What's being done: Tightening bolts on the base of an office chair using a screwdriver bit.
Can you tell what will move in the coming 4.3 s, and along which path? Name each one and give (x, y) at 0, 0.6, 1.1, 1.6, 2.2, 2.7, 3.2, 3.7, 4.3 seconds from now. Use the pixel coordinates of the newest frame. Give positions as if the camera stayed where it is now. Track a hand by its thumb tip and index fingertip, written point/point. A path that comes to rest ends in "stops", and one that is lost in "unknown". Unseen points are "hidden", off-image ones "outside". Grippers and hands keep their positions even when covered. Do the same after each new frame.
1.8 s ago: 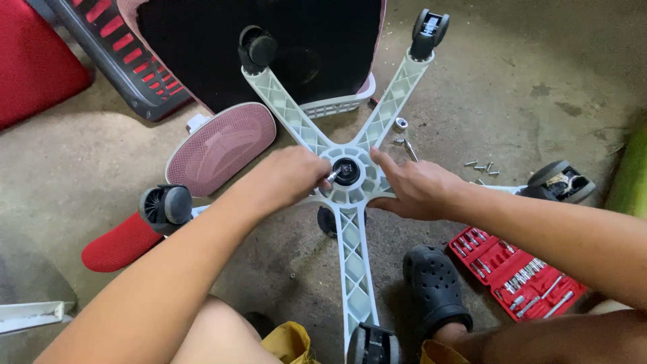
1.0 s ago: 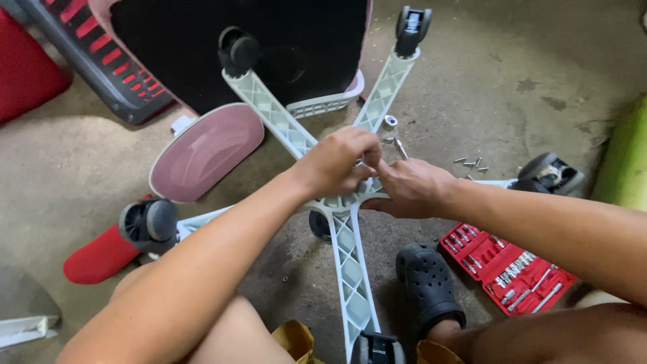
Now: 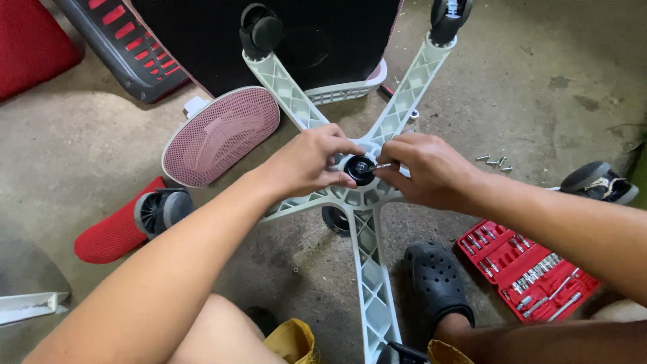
metal screwdriver bit: (382, 167) (386, 181) (382, 179) (385, 180) (379, 168) (365, 149) (359, 144) (350, 148) (348, 151)
left hand: (354, 190)/(363, 156) (354, 188)/(359, 154) (351, 190)/(356, 154) (352, 175)/(363, 158) (334, 167)/(350, 156) (340, 175)/(341, 154) (350, 181)/(345, 152) (350, 183)/(335, 155) (350, 184)/(334, 156)
right hand: (380, 175)/(384, 164) (372, 183)/(382, 177) (370, 180)/(380, 178) (372, 182)/(381, 177) (386, 175)/(385, 164) (372, 145)/(365, 140) (365, 142)/(355, 138) (355, 149)/(338, 149) (348, 144)/(336, 152)

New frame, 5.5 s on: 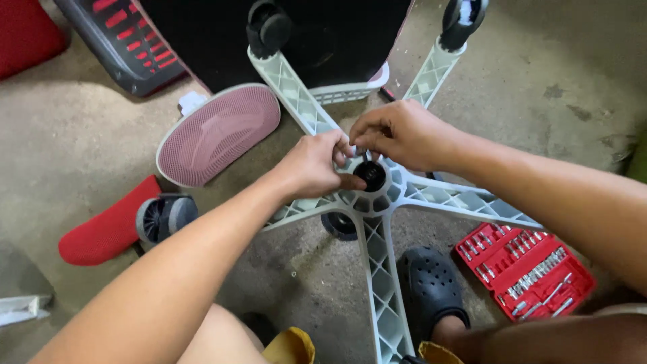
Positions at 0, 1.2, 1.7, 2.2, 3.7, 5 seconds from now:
white five-legged chair base with casters: (370, 178) (370, 174) (370, 176) (371, 177) (377, 176) (374, 166)
metal screwdriver bit: (363, 155) (349, 153) (351, 159) (346, 153) (355, 160) (383, 144)
left hand: (364, 189)/(347, 153) (364, 189)/(343, 149) (363, 189)/(346, 151) (364, 192)/(344, 151) (371, 187)/(348, 140) (379, 288)/(397, 289)
right hand: (360, 145)/(353, 143) (357, 148)/(349, 143) (350, 154)/(344, 151) (355, 154)/(347, 151) (359, 157)/(351, 155) (378, 152)/(372, 140)

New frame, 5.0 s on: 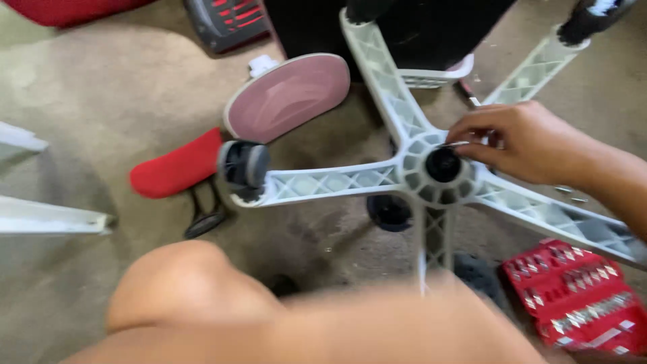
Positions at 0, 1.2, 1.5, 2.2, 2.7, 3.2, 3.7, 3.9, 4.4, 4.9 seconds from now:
white five-legged chair base with casters: (443, 166) (429, 183) (432, 184) (427, 178) (427, 177) stops
metal screwdriver bit: (458, 145) (448, 173) (454, 174) (447, 175) (439, 180) stops
left hand: (443, 294)/(459, 299) (425, 201)/(431, 164) (426, 202)/(435, 166) (425, 183)/(425, 159) (420, 179)/(429, 155) (418, 180)/(426, 155) stops
right hand: (452, 152)/(445, 138) (460, 171)/(454, 163) (461, 175)/(457, 166) (459, 181)/(462, 181) (447, 185)/(453, 188) (441, 190)/(442, 195) (445, 179)/(444, 193) (441, 178)/(445, 208) stops

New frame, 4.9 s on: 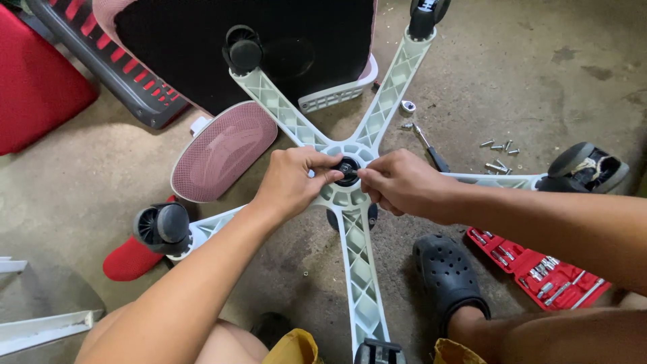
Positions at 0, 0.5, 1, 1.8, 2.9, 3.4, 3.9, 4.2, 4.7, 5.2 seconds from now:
white five-legged chair base with casters: (346, 173) (343, 178) (343, 176) (349, 181) (346, 180) (347, 178) (345, 180) (343, 183) (347, 186) (345, 189)
metal screwdriver bit: (356, 173) (353, 179) (353, 177) (371, 176) (366, 177) (365, 178) (368, 182) (363, 191) (364, 198) (360, 207)
left hand: (340, 178)/(339, 157) (344, 173)/(338, 164) (334, 172)/(338, 158) (346, 190)/(352, 172) (338, 201)/(333, 164) (339, 201)/(333, 163) (336, 203)/(332, 166) (334, 207)/(330, 171) stops
right hand: (357, 175)/(368, 201) (355, 180)/(364, 206) (357, 177)/(364, 201) (382, 181)/(375, 172) (368, 183)/(372, 181) (369, 187)/(374, 184) (370, 189)/(369, 182) (366, 200)/(366, 193) (359, 206)/(361, 199) (361, 204)/(358, 193)

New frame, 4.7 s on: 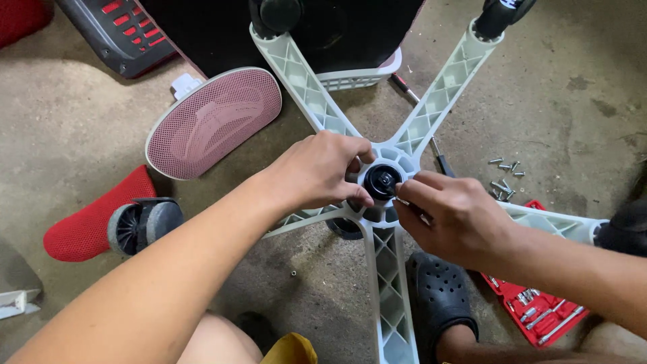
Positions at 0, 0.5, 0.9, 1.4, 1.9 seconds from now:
metal screwdriver bit: (404, 200) (398, 209) (390, 163) (385, 156) (407, 181)
left hand: (371, 208)/(366, 162) (368, 207)/(362, 166) (368, 205)/(362, 163) (360, 195)/(359, 160) (370, 201)/(371, 146)
right hand: (397, 208)/(401, 201) (399, 206)/(398, 194) (396, 169)/(390, 151) (384, 149)/(382, 142) (419, 193)/(429, 186)

